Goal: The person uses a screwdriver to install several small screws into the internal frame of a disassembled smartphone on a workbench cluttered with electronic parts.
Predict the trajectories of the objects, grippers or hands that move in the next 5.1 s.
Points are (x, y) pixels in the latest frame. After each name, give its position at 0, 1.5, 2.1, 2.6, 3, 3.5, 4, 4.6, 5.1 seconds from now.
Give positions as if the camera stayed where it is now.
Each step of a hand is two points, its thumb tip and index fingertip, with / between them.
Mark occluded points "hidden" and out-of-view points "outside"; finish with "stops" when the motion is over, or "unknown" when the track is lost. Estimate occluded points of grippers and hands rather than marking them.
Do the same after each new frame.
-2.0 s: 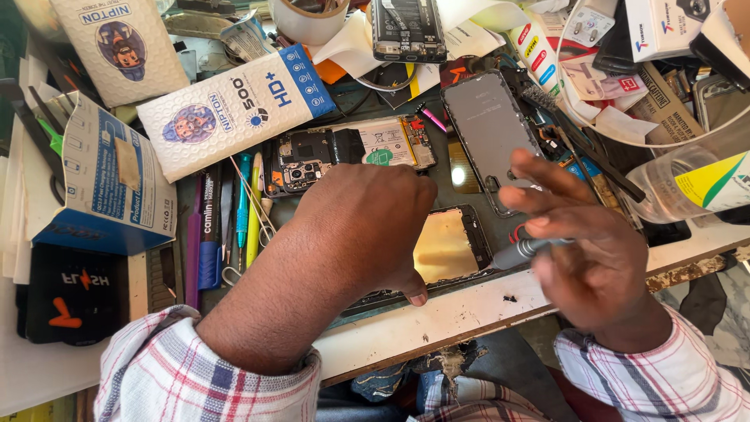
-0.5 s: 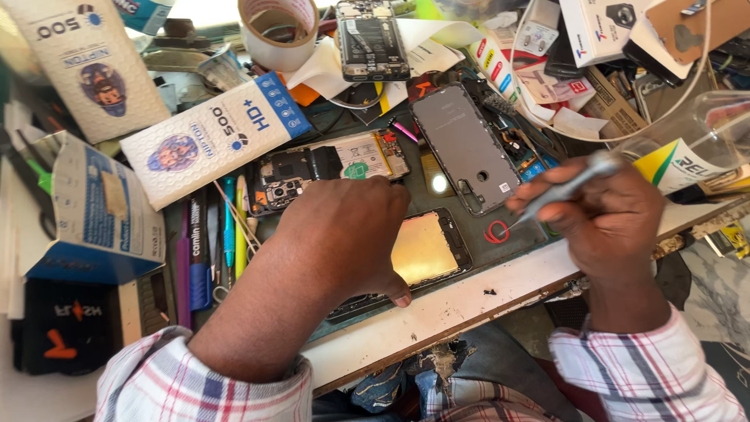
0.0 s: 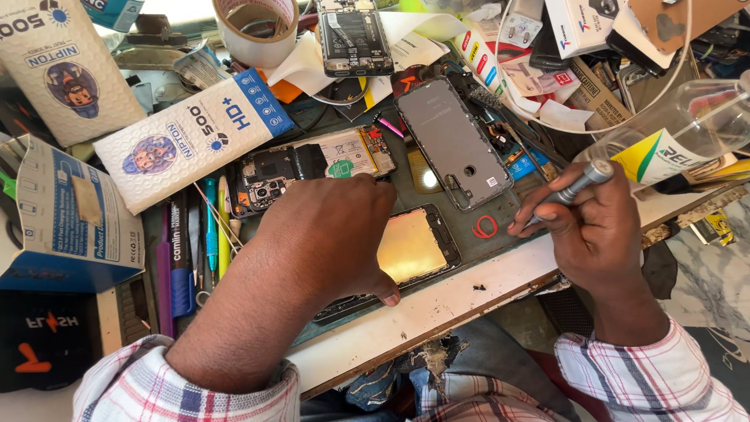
gray precision screwdriver: (568, 192) (552, 155) (471, 211) stops
left hand: (388, 309)/(380, 217) (387, 308)/(377, 218) (388, 315)/(370, 227) stops
right hand: (545, 207)/(562, 184) (541, 174)/(546, 159) (456, 233)/(478, 158) (462, 229)/(483, 166) (461, 233)/(484, 170) (462, 233)/(484, 171) (462, 226)/(477, 172) (466, 222)/(460, 165) (471, 224)/(466, 175)

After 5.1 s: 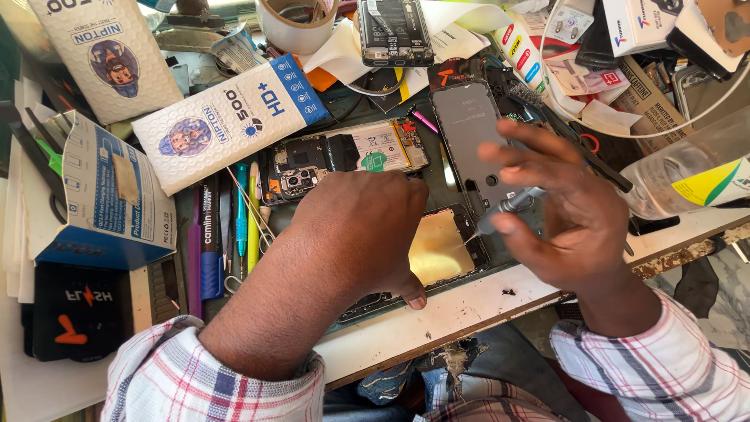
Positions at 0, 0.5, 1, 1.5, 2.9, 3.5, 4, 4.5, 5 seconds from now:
gray precision screwdriver: (507, 209) (505, 206) (505, 204) (502, 204) (603, 185) (598, 184) (603, 179) (523, 175) (500, 190)
right hand: (505, 225)/(507, 174) (512, 208)/(504, 153) (511, 211)/(505, 166) (508, 217)/(506, 163) (588, 194)/(597, 177) (576, 190)/(587, 175) (591, 181)/(598, 170) (504, 194)/(535, 125) (482, 210)/(501, 148)

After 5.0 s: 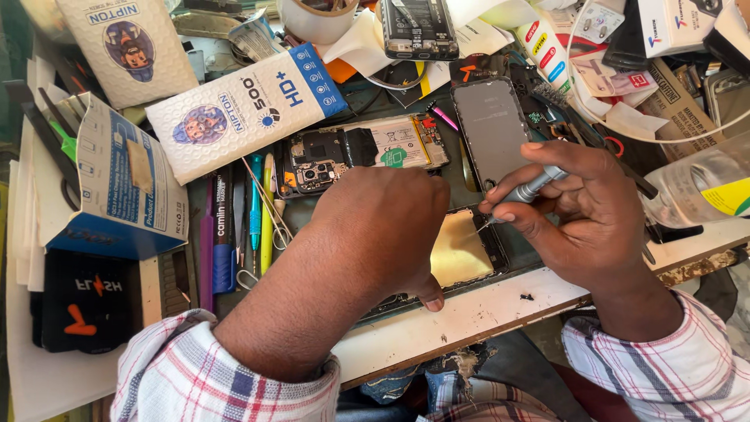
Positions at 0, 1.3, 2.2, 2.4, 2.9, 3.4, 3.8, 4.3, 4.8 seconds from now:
right hand: (504, 211)/(529, 148) (520, 210)/(518, 140) (518, 207)/(522, 144) (524, 201)/(520, 142) (520, 210)/(522, 145) (517, 219)/(523, 149) (521, 206)/(518, 155) (528, 214)/(521, 156) (504, 216)/(556, 120)

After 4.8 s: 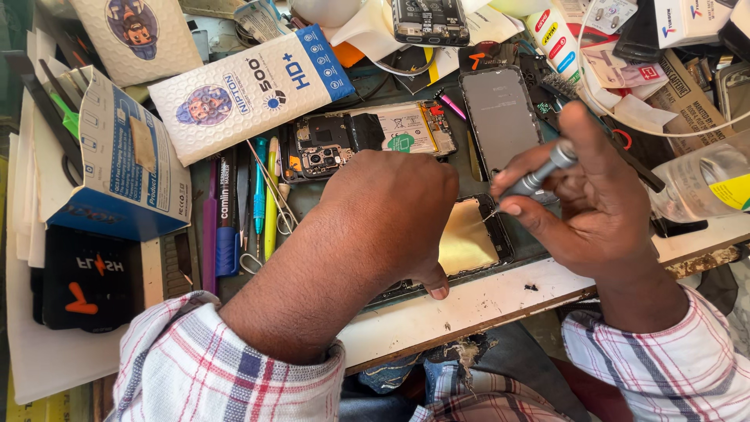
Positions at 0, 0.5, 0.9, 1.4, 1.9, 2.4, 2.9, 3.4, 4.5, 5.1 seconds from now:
gray precision screwdriver: (534, 179) (564, 177) (636, 179) (645, 182) (584, 138) (580, 147) (541, 162) (527, 163) (515, 164) (521, 161)
left hand: (430, 299)/(421, 219) (430, 301)/(421, 217) (433, 298)/(424, 216) (434, 300)/(423, 215) (435, 302)/(433, 215) (434, 301)/(427, 200) (434, 303)/(430, 199) (436, 304)/(425, 210) (436, 303)/(425, 207) (436, 303)/(428, 204)
right hand: (510, 208)/(567, 108) (554, 191)/(582, 115) (619, 180)/(634, 167) (633, 185)/(639, 176) (554, 159)/(587, 109) (559, 165)/(615, 83) (510, 185)/(537, 127) (500, 186)/(521, 129) (516, 179)/(499, 120) (515, 179)/(511, 121)

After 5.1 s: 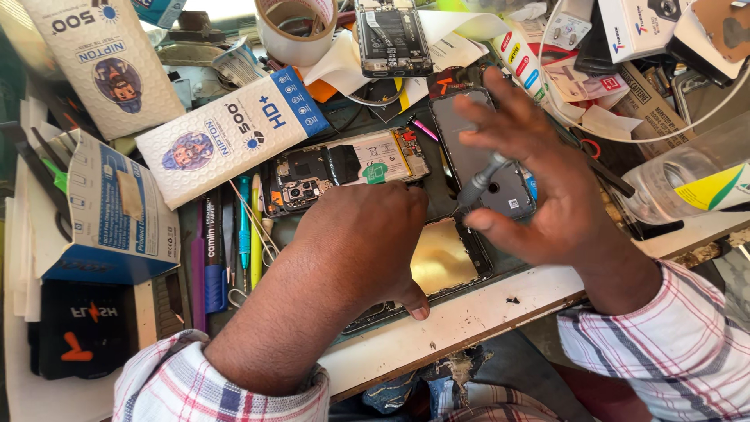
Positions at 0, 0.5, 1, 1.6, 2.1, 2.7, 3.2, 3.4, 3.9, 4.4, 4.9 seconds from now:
gray precision screwdriver: (482, 182) (483, 179) (487, 177) (478, 180) (481, 178) (481, 179) (499, 169) (509, 164) (548, 145) (567, 137) (573, 144)
left hand: (415, 322)/(404, 226) (414, 321)/(402, 229) (414, 321)/(401, 230) (414, 322)/(403, 231) (414, 322)/(403, 229) (416, 321)/(403, 231) (417, 323)/(399, 233) (425, 308)/(395, 224) (456, 207)/(456, 200) (462, 196)/(472, 195) (474, 196)/(469, 187)
right hand: (480, 198)/(467, 146) (478, 206)/(468, 147) (489, 210)/(475, 132) (457, 216)/(462, 125) (490, 198)/(468, 139) (479, 195)/(464, 131) (483, 193)/(517, 91) (489, 184)/(539, 83) (532, 160)/(582, 67) (565, 138)/(612, 51) (558, 157)/(615, 66)

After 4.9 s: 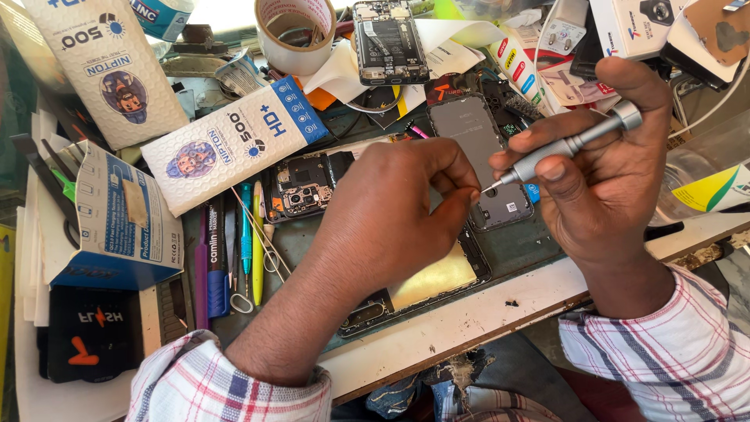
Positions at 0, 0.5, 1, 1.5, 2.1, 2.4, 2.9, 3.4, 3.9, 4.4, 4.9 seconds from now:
gray precision screwdriver: (565, 147) (636, 118) (645, 105) (649, 106) (557, 121) (536, 129) (537, 126) (513, 144) (520, 154) (454, 234) (445, 188)
left hand: (468, 199)/(464, 190) (466, 194)/(470, 192) (536, 321)/(540, 316) (529, 255)/(529, 252) (445, 282)/(414, 214) (436, 303)/(405, 225) (434, 301)/(409, 224) (437, 308)/(414, 224) (425, 298)/(399, 237) (370, 278)/(350, 236) (332, 216)/(333, 202)
right hand: (550, 160)/(605, 70) (649, 121)/(705, 56) (623, 120)/(674, 58) (627, 120)/(662, 62) (562, 139)/(530, 97) (521, 146)/(516, 110) (518, 150)/(515, 111) (487, 174)/(499, 131) (508, 178)/(520, 140) (462, 261)/(454, 173) (446, 207)/(443, 129)

